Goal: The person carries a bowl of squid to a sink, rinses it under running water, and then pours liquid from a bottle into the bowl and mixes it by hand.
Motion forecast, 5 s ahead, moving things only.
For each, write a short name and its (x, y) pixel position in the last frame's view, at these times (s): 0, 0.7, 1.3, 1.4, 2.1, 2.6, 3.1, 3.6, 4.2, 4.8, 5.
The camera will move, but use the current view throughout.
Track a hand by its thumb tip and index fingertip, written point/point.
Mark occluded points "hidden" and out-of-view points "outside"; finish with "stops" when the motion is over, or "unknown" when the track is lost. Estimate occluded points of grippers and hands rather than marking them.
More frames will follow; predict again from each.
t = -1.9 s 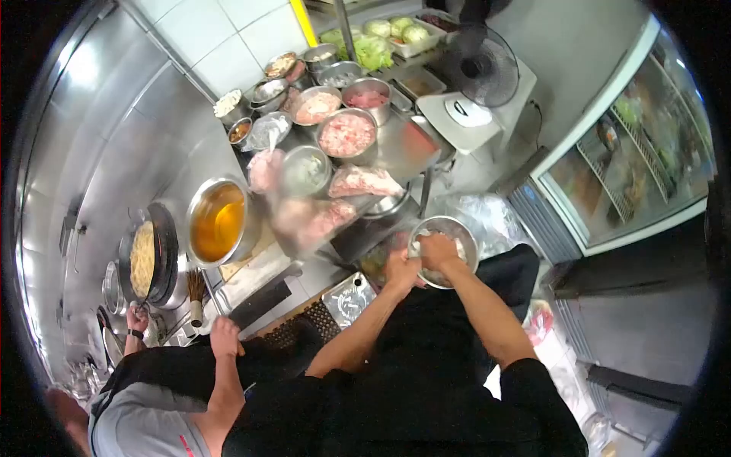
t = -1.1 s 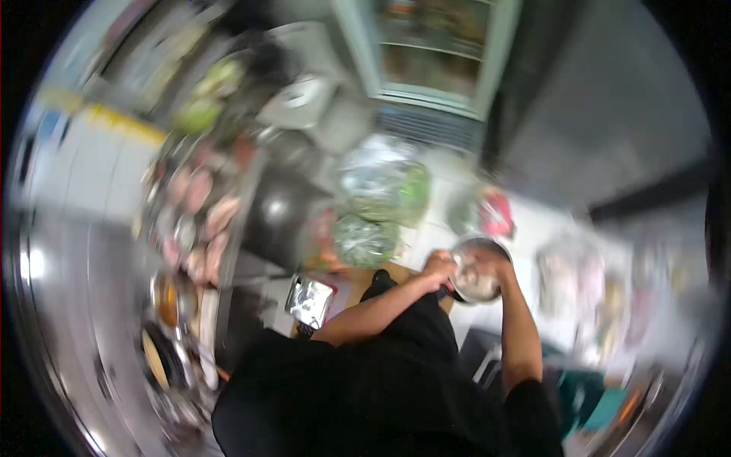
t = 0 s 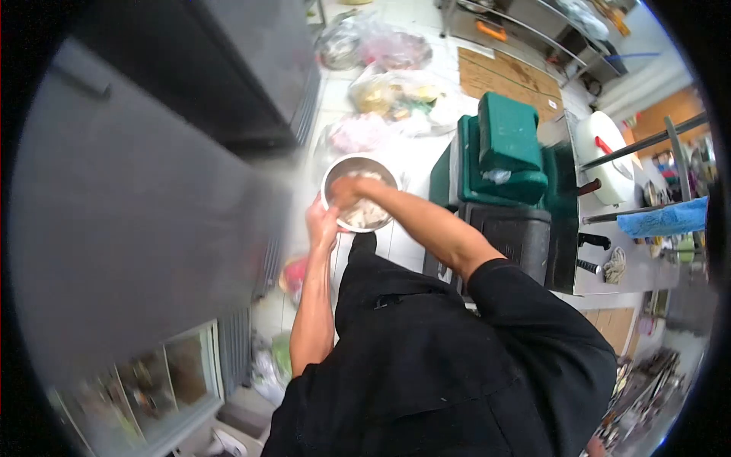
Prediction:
steel pot for squid: (360, 193) (412, 67) (498, 40) (511, 37) (539, 23) outside outside stops
white squid pieces: (362, 203) (407, 72) (496, 38) (508, 36) (538, 19) outside outside stops
left hand: (337, 207)/(339, 193) (394, 61)/(397, 58) (486, 32)/(489, 32) (499, 29)/(503, 29) (531, 17)/(534, 20) outside outside outside outside outside (525, 5)/(524, 8)
right hand: (336, 212)/(334, 203) (405, 64)/(409, 72) (499, 35)/(501, 29) (511, 38)/(509, 30) (543, 14)/(544, 14) outside outside outside outside stops

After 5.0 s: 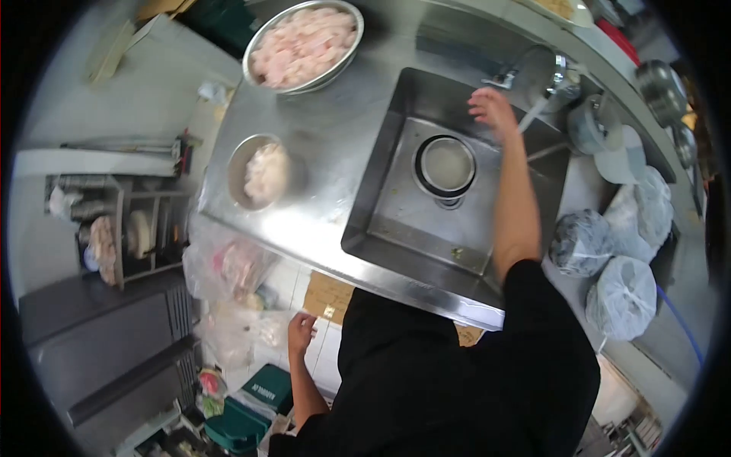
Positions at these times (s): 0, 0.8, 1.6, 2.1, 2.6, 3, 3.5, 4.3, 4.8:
stack of nested steel bowls: hidden hidden hidden hidden hidden (137, 236) (162, 213) (147, 247) (136, 258)
perforated steel colander bowl: hidden hidden hidden hidden hidden hidden (162, 214) (148, 248) (135, 258)
left hand: (313, 317)/(313, 319) (300, 347)/(304, 347) (234, 312)/(236, 312) (118, 219)/(110, 217) (123, 221)/(114, 210) (123, 220)/(113, 211) (146, 213)/(143, 206) (136, 238)/(132, 236) (117, 255)/(115, 254)
right hand: (477, 99)/(474, 95) (492, 128)/(488, 139) (188, 252)/(193, 251) (166, 219)/(169, 218) (137, 249)/(138, 249) (143, 228)/(144, 228) (186, 218)/(186, 216) (170, 253)/(167, 248) (167, 254)/(164, 250)

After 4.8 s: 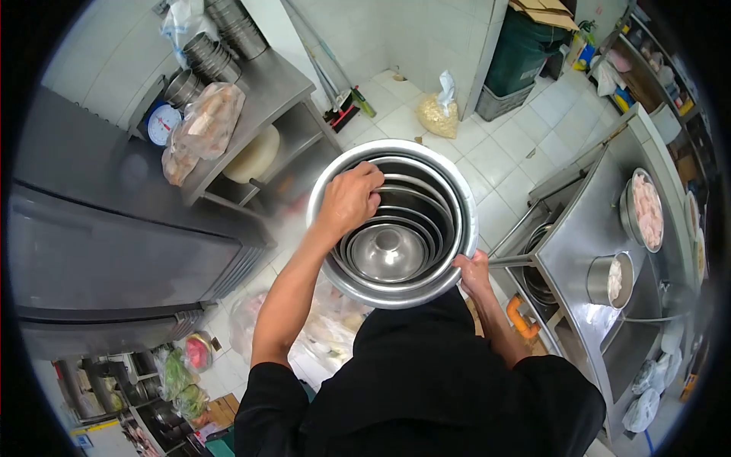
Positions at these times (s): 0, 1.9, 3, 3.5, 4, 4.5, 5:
perforated steel colander bowl: (389, 224) (332, 291) (595, 387) (620, 389) (636, 319) (630, 300) (644, 334)
small steel pot: (611, 307) (611, 307) (611, 307) (611, 307) (591, 325) (601, 337) (647, 321)
wide dark steel pot: (605, 307) (605, 307) (605, 307) (605, 307) (584, 325) (590, 338) (585, 327)
left hand: (372, 192)/(371, 188) (343, 328)/(337, 328) (611, 376)/(616, 366) (617, 298)/(616, 287) (588, 309)/(588, 302) (597, 340)/(594, 338) (640, 315)/(641, 313)
right hand: (454, 261)/(451, 252) (360, 194)/(359, 197) (595, 417)/(594, 409) (609, 412)/(609, 411) (638, 339)/(637, 337) (648, 300)/(647, 297) (647, 352)/(656, 338)

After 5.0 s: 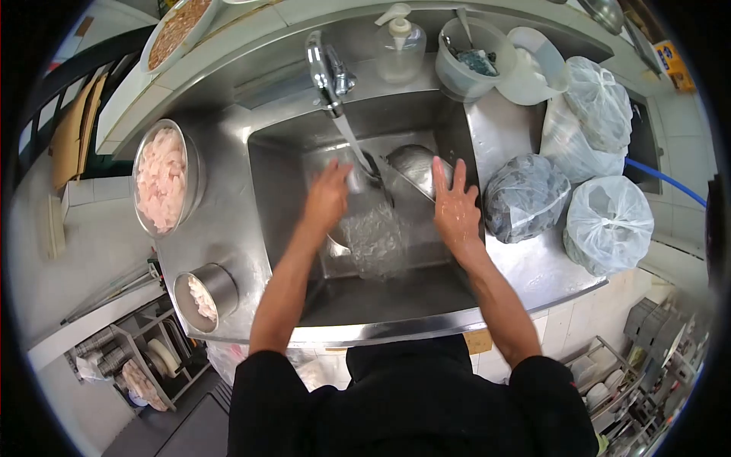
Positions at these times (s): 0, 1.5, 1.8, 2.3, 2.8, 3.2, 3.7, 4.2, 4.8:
steel pot for squid: (206, 296) (206, 296) (206, 296) (206, 296) (201, 295) (303, 256) (343, 189) (357, 209) (347, 208)
white squid pieces: (202, 298) (202, 298) (202, 298) (202, 298) (198, 296) (285, 252) (290, 245) (299, 234) (299, 234)
perforated steel colander bowl: (413, 171) (426, 261) (429, 221) (353, 179) (309, 214) stops
small steel pot: (360, 183) (410, 164) (373, 166) hidden hidden hidden hidden hidden hidden
left hand: (341, 191)/(347, 180) (412, 198)/(414, 197) (355, 165)/(348, 159) (313, 245)/(318, 240) (185, 314)/(192, 296) (265, 256)/(262, 219) (312, 169)/(319, 182) (315, 193)/(332, 191) (301, 203)/(306, 204)
right hand: (446, 198)/(432, 162) (471, 295)/(459, 262) (471, 265)/(478, 231) (391, 203)/(400, 205) (223, 303)/(199, 288) (331, 257)/(346, 245) (378, 156)/(369, 182) (398, 188)/(382, 203) (374, 197)/(370, 207)

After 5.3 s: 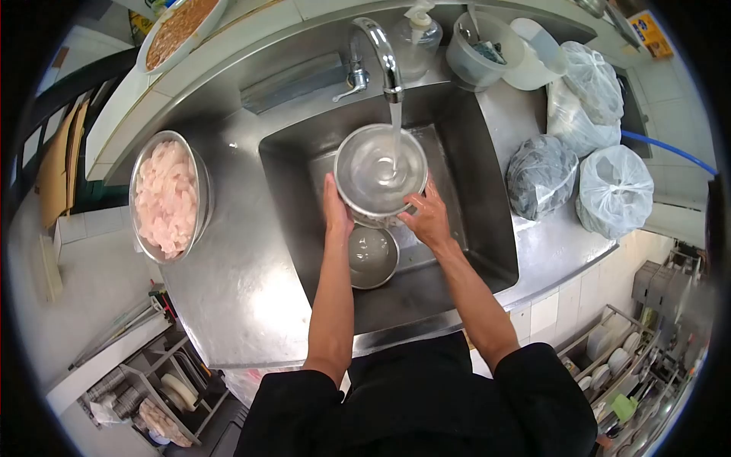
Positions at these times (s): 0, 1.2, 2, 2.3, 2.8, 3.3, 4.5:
steel pot for squid: (380, 171) (397, 187) (405, 236) (391, 150) (384, 178) (356, 271) (365, 246)
white squid pieces: (383, 221) (383, 221) (383, 221) (383, 221) (383, 221) (383, 221) (330, 177)
left hand: (331, 174)/(348, 170) (430, 141)/(430, 129) (409, 164)/(409, 161) (387, 122)/(391, 112) (404, 138)/(407, 128) (411, 130)/(405, 136) (355, 187)/(342, 179)
right hand: (399, 211)/(408, 199) (415, 210)/(425, 195) (443, 221)/(441, 230) (397, 192)/(409, 182) (379, 168)/(387, 145) (383, 240)/(380, 276) (392, 208)/(392, 204)

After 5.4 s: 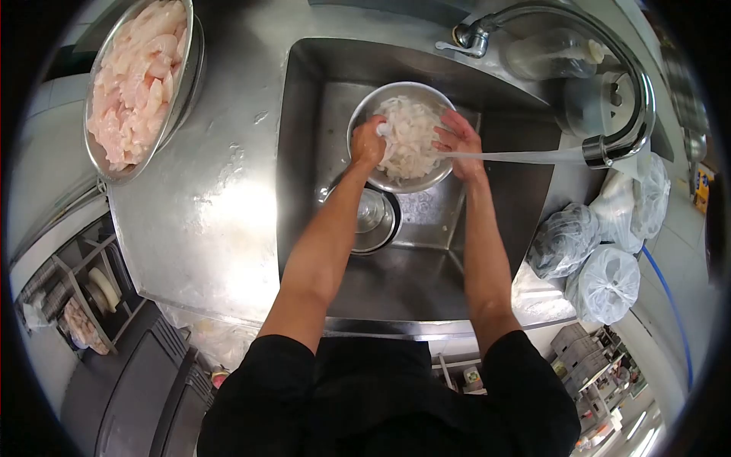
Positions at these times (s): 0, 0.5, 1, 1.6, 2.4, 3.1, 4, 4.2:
white squid pieces: (409, 138) (414, 137) (411, 138) (421, 144) (415, 140) (416, 159) (419, 138) (419, 139)
left hand: (387, 139)/(386, 121) (412, 143)/(411, 121) (419, 158)/(433, 134) (414, 178)/(419, 151) (405, 151)/(397, 138) (403, 110)/(393, 111) (405, 156)/(408, 132) (404, 139)/(388, 128)
right hand: (439, 139)/(442, 114) (423, 140)/(424, 118) (447, 163)/(452, 157) (446, 163)/(454, 145) (415, 157)/(424, 139) (412, 128)/(412, 114) (422, 158)/(428, 132) (401, 148)/(409, 131)

